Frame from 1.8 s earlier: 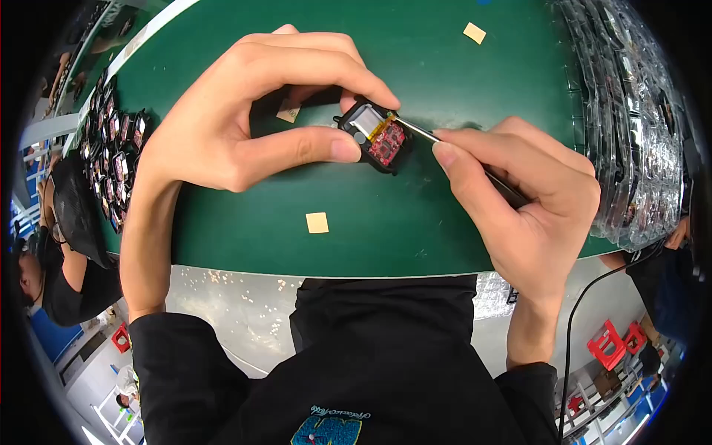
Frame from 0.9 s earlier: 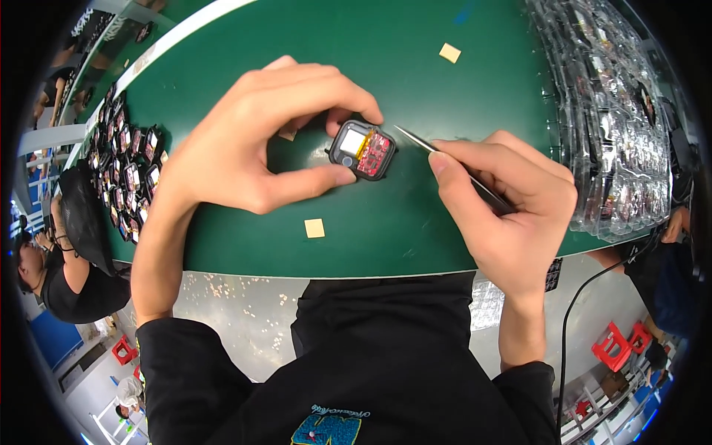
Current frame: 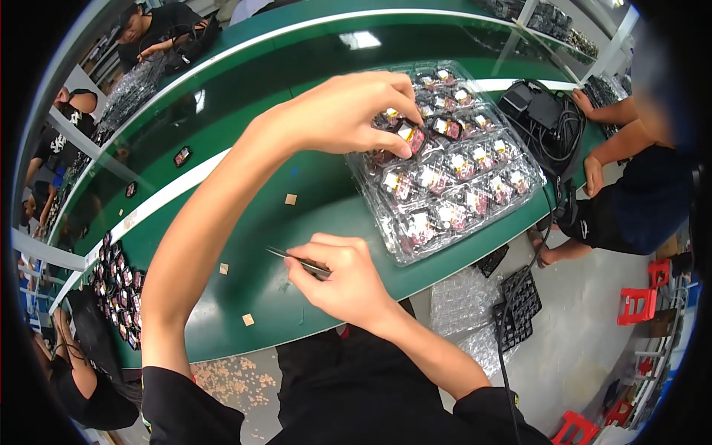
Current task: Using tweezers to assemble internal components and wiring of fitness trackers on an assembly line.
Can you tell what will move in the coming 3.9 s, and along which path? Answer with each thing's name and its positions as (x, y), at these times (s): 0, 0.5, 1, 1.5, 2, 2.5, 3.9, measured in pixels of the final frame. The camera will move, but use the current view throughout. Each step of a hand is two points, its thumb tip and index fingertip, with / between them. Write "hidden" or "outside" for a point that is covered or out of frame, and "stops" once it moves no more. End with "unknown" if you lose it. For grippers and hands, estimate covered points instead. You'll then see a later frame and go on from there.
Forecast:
metal tweezers: (300, 261) (305, 268) (313, 265) (316, 262) (316, 266) (312, 267) (312, 272)
open black fitness tracker with red board: (408, 137) (423, 136) stops
open black fitness tracker with red board: hidden hidden (252, 230) (268, 246) (275, 269) (275, 266) (267, 273)
left hand: (405, 152)/(419, 121) (206, 150)/(207, 134) (241, 250)/(254, 199) (261, 266)/(262, 229) (270, 296)/(274, 251) (269, 294)/(272, 252) (261, 297)/(268, 261)
right hand: (292, 262)/(289, 254) (296, 268)/(295, 261) (304, 263)/(302, 253) (309, 262)/(307, 251) (308, 266)/(304, 259) (309, 266)/(297, 253) (307, 272)/(298, 265)

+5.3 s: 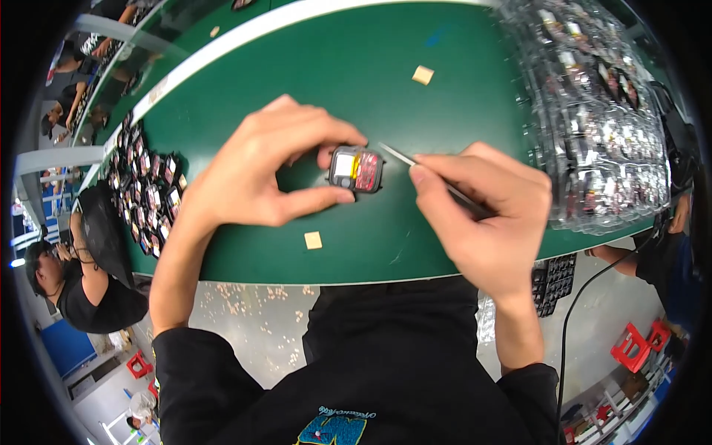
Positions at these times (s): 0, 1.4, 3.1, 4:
metal tweezers: (437, 181) (425, 185) (425, 186) (418, 192)
open black fitness tracker with red board: (356, 169) (589, 39) stops
open black fitness tracker with red board: hidden outside (352, 171) (345, 179)
left hand: (337, 198)/(361, 142) (284, 8)/outside (342, 213)/(353, 146) (333, 225)/(350, 157)
right hand: (425, 175)/(426, 162) (413, 178)/(411, 162) (416, 184)/(410, 164) (409, 190)/(401, 175)

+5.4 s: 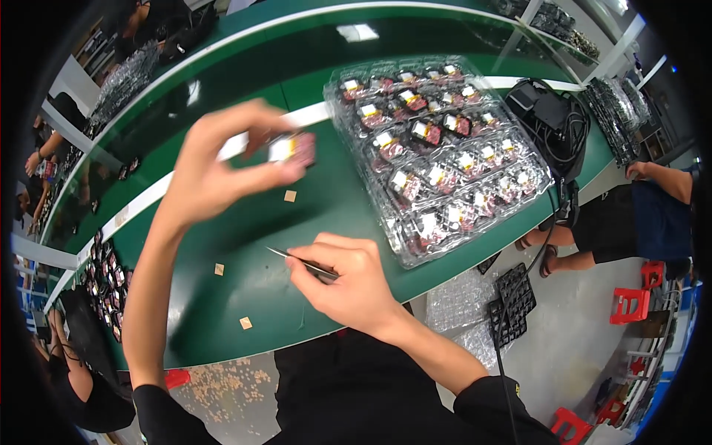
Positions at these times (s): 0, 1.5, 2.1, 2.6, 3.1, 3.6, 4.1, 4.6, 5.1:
metal tweezers: (304, 263) (306, 266) (309, 266) (308, 273) (309, 273) (305, 272) (305, 272) stops
open black fitness tracker with red board: (291, 150) (436, 95) stops
open black fitness tracker with red board: hidden (192, 211) (256, 253) (265, 275) (264, 276) (264, 271) (259, 277) stops
open black fitness tracker with red board: hidden (169, 224) (177, 242) (184, 258) stops
left hand: (295, 177)/(298, 135) (195, 228)/(191, 199) (250, 275)/(250, 229) (262, 299)/(262, 256) (260, 305)/(260, 256) (260, 300)/(260, 257) (253, 306)/(257, 259) (253, 304)/(257, 262) (253, 303)/(257, 266)
right hand: (294, 260)/(291, 252) (297, 264)/(295, 255) (300, 263)/(298, 252) (303, 272)/(300, 264) (306, 272)/(298, 264) (304, 271)/(289, 258) (301, 273)/(292, 263) (302, 273)/(292, 265) (299, 276)/(291, 270)

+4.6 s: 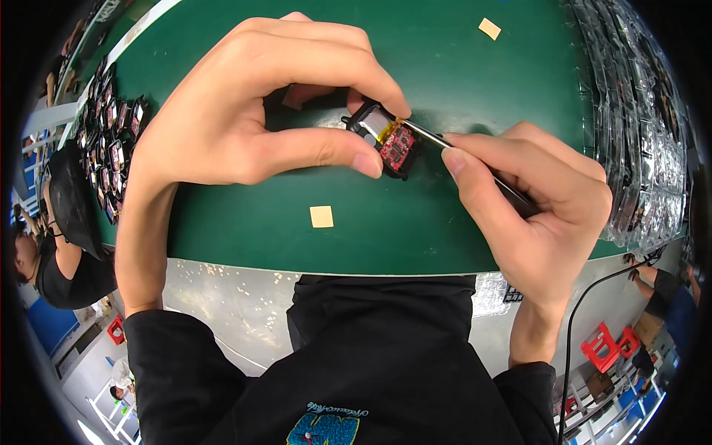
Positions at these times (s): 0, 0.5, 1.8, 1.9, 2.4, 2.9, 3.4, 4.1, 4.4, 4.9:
metal tweezers: (471, 164) (465, 172) (448, 145) (456, 149) (480, 156) (488, 151) (473, 170) (464, 155) stops
open black fitness tracker with red board: (227, 68) (227, 68) (227, 68) (227, 68) (227, 68) (314, 79) (377, 128) (378, 128) (381, 124) (373, 128)
right hand: (460, 161)/(457, 141) (454, 164)/(449, 148) (436, 152)/(433, 139) (444, 149)/(441, 135) (469, 146)/(472, 130) (475, 140)/(481, 126) (463, 165)/(463, 148) (453, 155)/(449, 133) (456, 154)/(456, 125) (453, 153)/(448, 134)

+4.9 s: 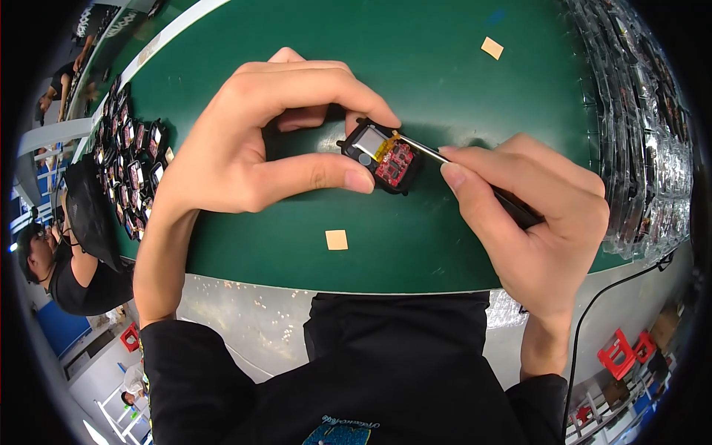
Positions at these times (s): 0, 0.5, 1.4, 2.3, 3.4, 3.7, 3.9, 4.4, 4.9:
metal tweezers: (469, 178) (467, 182) (477, 184) (453, 152) (503, 169) (490, 171) (497, 169) (487, 167) (484, 168)
open black fitness tracker with red board: hidden hidden hidden hidden (380, 66) (376, 92) (400, 145) (404, 144) (405, 140)
left hand: (349, 206)/(378, 121) (347, 211)/(380, 125) (357, 194)/(385, 127) unknown
right hand: (459, 173)/(453, 156) (457, 176)/(450, 157) (468, 180)/(465, 164) (444, 154)/(443, 134) (492, 158)/(501, 142) (479, 163)/(481, 141) (482, 165)/(482, 145) (473, 164)/(472, 146) (474, 161)/(469, 133)

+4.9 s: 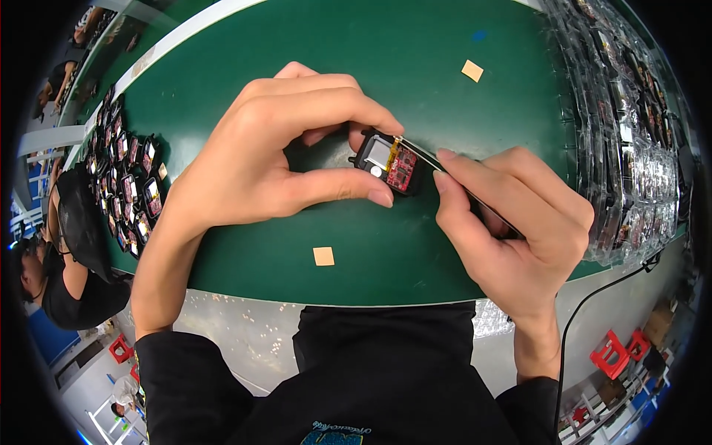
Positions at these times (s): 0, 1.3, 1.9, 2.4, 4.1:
metal tweezers: (462, 186) (463, 197) (461, 197) (461, 197) (457, 165)
open black fitness tracker with red board: (387, 161) (379, 176) (375, 177) (376, 178) hidden
left hand: (364, 207)/(387, 132) (347, 222)/(375, 142) (349, 228)/(367, 148) (349, 229)/(370, 149) unknown
right hand: (452, 179)/(447, 154) (458, 193)/(449, 176) (454, 195)/(442, 178) (453, 195)/(444, 177) (452, 162)/(452, 145)

